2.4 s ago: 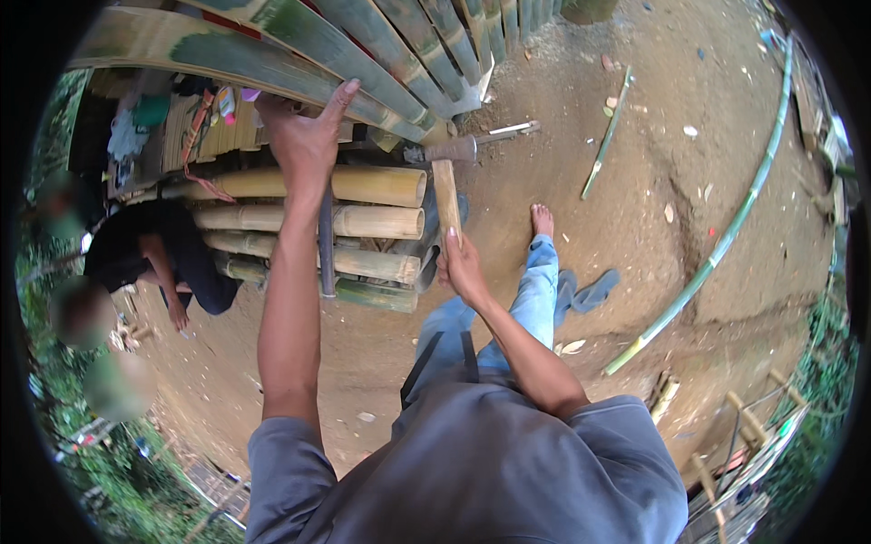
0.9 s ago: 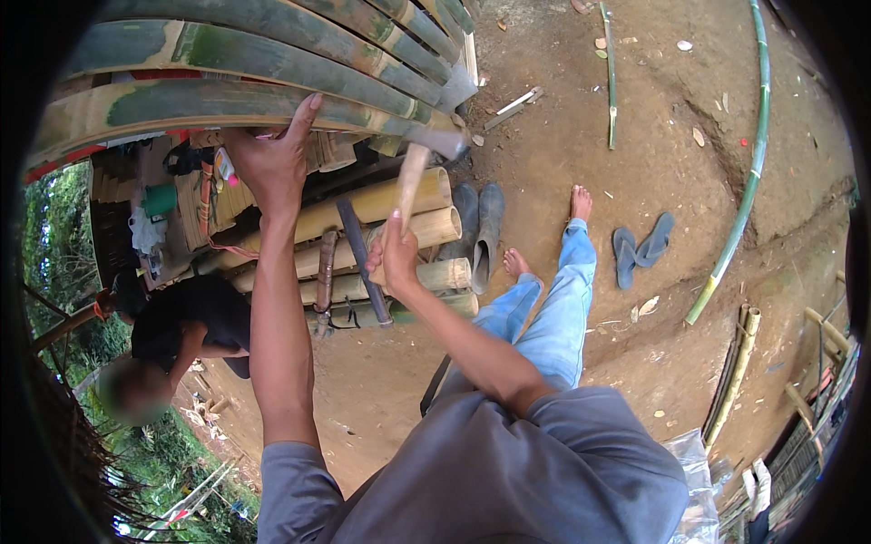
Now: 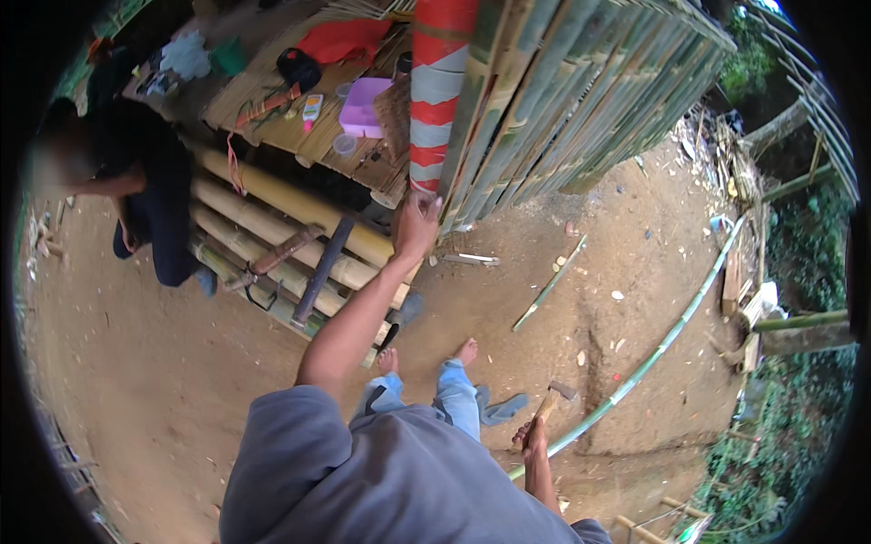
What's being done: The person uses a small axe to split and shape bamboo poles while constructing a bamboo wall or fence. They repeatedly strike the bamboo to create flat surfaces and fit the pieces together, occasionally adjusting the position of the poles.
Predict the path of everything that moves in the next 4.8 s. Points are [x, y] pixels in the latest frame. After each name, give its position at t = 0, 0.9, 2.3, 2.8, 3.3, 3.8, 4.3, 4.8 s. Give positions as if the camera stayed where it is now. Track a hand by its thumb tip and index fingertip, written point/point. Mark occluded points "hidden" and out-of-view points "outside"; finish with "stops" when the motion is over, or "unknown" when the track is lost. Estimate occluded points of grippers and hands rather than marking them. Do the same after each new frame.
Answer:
small axe with wooden handle: [547, 407] [548, 363] [567, 241] [544, 255] [476, 289] [425, 259] [421, 251] [441, 245]
green split bamboo slat: [490, 88] [449, 136] [468, 87] [461, 101] [434, 143] [421, 187] [414, 184] [428, 179]
left hand: [442, 201]/[425, 199] [443, 231]/[435, 238] [437, 233]/[431, 229] [439, 234]/[436, 234] [444, 215]/[423, 194] [442, 204]/[424, 194] [438, 202]/[429, 201] [442, 197]/[433, 197]
right hand: [543, 411]/[528, 422] [558, 379]/[552, 397] [592, 247]/[601, 255] [571, 263]/[577, 264] [479, 320]/[485, 324] [418, 292]/[420, 289] [424, 278]/[423, 275] [451, 267]/[458, 253]

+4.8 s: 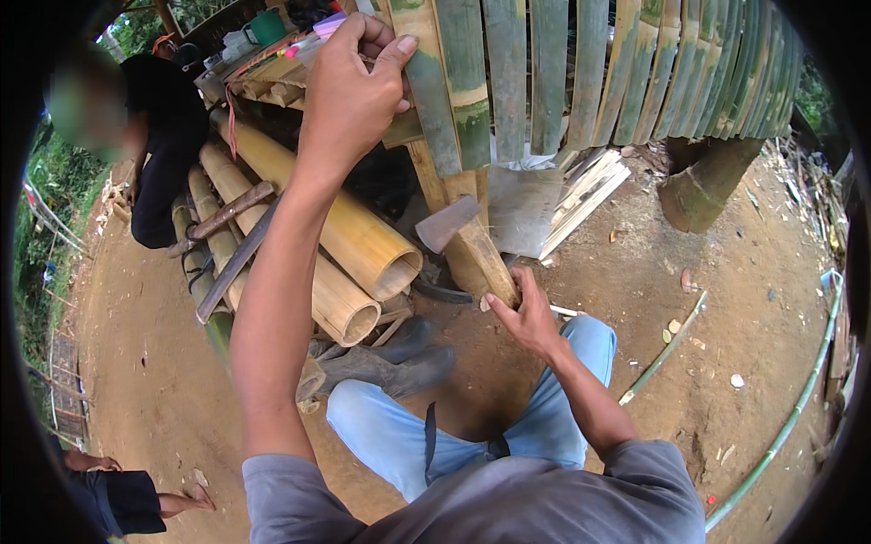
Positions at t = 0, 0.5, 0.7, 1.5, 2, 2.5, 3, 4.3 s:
small axe with wooden handle: [478, 249] [468, 225] [448, 219] [435, 216] [445, 217] stops
green split bamboo slat: [422, 61] [433, 57] [422, 53] [413, 45] [416, 50] [416, 41] [413, 41] [408, 36]
right hand: [491, 294]/[509, 270] [467, 262]/[478, 246] [440, 256]/[449, 244] [430, 251]/[441, 236] [437, 263]/[450, 247] [435, 248]/[447, 235] [432, 237]/[443, 227] [437, 251]/[445, 245]

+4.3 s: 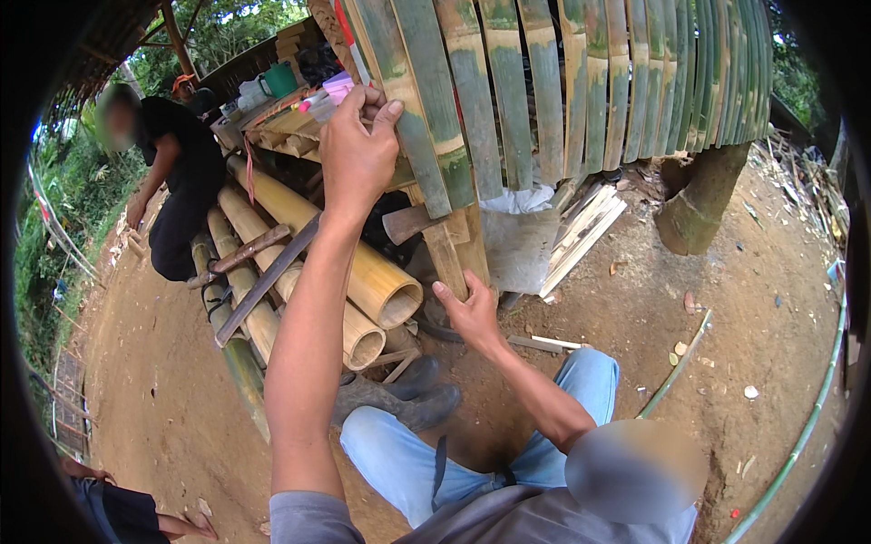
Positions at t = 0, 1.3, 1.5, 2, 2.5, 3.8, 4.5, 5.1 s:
small axe with wooden handle: [441, 250] [442, 239] [443, 241] [445, 252] [443, 250] [485, 136] [534, 172] [532, 252]
green split bamboo slat: [403, 95] [403, 84] [393, 64] [375, 0] [390, 48] outside [401, 28] [405, 94]
left hand: [396, 102]/[386, 109] [400, 105]/[394, 115] [402, 105]/[396, 113] [400, 108]/[397, 118] [399, 108]/[397, 117] [418, 120]/[417, 111] [411, 115]/[409, 112] [408, 117]/[405, 101]
right hand: [437, 284]/[445, 281] [439, 268]/[448, 266] [443, 270]/[450, 269] [439, 279]/[445, 280] [439, 279]/[451, 273] [457, 172]/[472, 167] [501, 217]/[512, 206] [522, 291]/[520, 277]

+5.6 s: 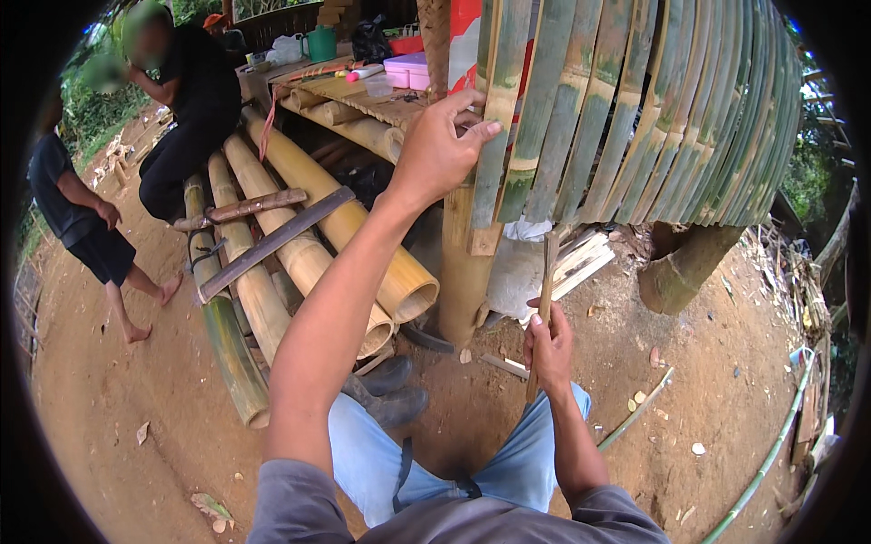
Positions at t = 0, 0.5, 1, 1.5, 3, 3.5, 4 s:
small axe with wooden handle: [547, 282] [531, 288] [475, 291] [472, 262] [507, 256] [491, 234] [493, 237]
green split bamboo slat: [504, 88] [492, 78] [487, 99] [487, 95] [487, 98] [488, 100] [491, 92]
left hand: [497, 125]/[489, 106] [480, 158]/[469, 152] [479, 154]/[466, 154] [476, 154]/[466, 153] [478, 156]/[464, 157] stops
right hand: [532, 315]/[530, 303] [522, 322]/[516, 306] [482, 316]/[490, 299] [476, 291]/[488, 278] [494, 277]/[491, 266] [490, 267]/[490, 261] [490, 263]/[490, 255]

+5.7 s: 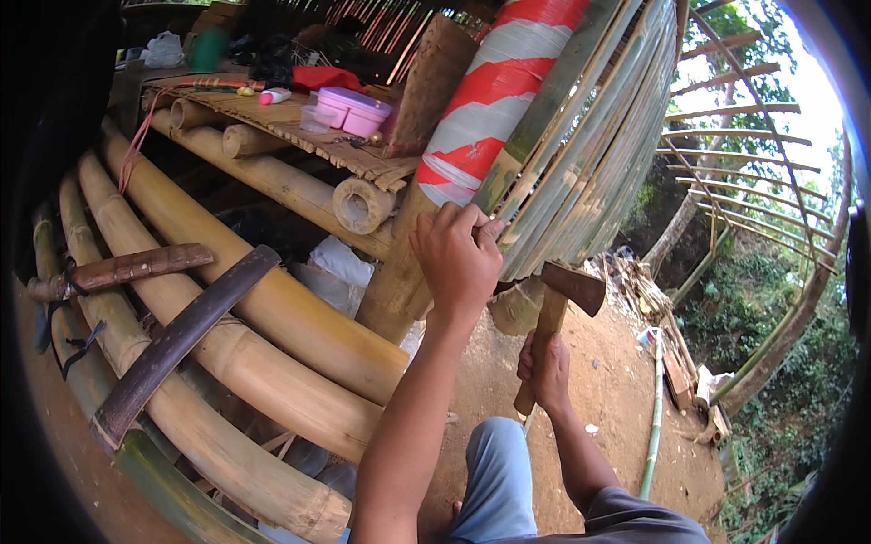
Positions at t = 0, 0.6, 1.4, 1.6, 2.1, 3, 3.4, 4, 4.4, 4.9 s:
small axe with wooden handle: [553, 316] [470, 349] [447, 365] [435, 375] [396, 319] [409, 341] [396, 332] [398, 318] [396, 318] [409, 324]
green split bamboo slat: [572, 116] [504, 190] [483, 199] [478, 190] [484, 180] [479, 179] [476, 182] [476, 182] [470, 181] [467, 188]
left hand: [495, 221]/[481, 229] [499, 213]/[472, 211] [486, 216]/[456, 218] [475, 214]/[446, 216] [479, 213]/[451, 213] [469, 213]/[444, 215] stops
right hand: [556, 336]/[527, 346] [469, 372]/[478, 368] [464, 382]/[437, 398] [456, 385]/[427, 399] [411, 337]/[373, 353] [421, 359]/[395, 371] [403, 347]/[390, 338] [404, 329]/[388, 330] [400, 331]/[384, 339] [415, 332]/[389, 349]

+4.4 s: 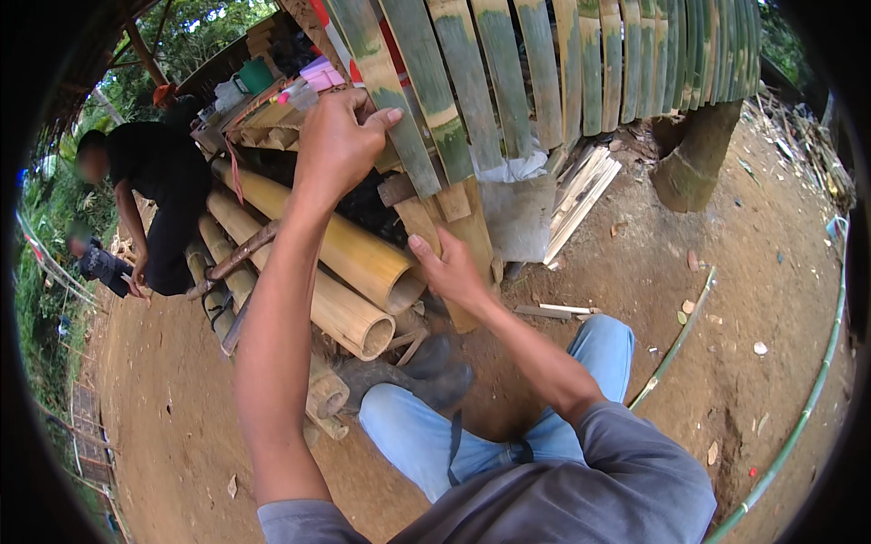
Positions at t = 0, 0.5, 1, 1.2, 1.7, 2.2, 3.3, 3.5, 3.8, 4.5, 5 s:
small axe with wooden handle: [419, 226] [412, 233] [432, 276] [447, 277] [454, 290] [478, 244] [495, 235] [489, 232] [488, 218] [463, 198] [454, 198]
green split bamboo slat: [384, 84] [384, 92] [377, 89] [386, 90] [390, 86] [390, 48] [400, 58] [395, 64] [398, 63] [393, 73] [395, 72]
left hand: [390, 115]/[368, 127] [393, 115]/[377, 129] [391, 116]/[382, 127] [393, 116]/[389, 121] [398, 116]/[390, 126] [404, 127]/[398, 130] [410, 130]/[404, 137] [408, 129]/[403, 134] [407, 129]/[400, 134] [403, 129]/[392, 137] [404, 128]/[392, 137]
right hand: [412, 240]/[422, 247] [406, 242]/[406, 258] [427, 284]/[428, 296] [443, 290]/[443, 303] [443, 320]/[450, 297] [479, 278]/[476, 251] [491, 268]/[487, 251] [481, 260]/[482, 247] [476, 251]/[479, 236] [447, 213]/[455, 188] [439, 214]/[445, 191]

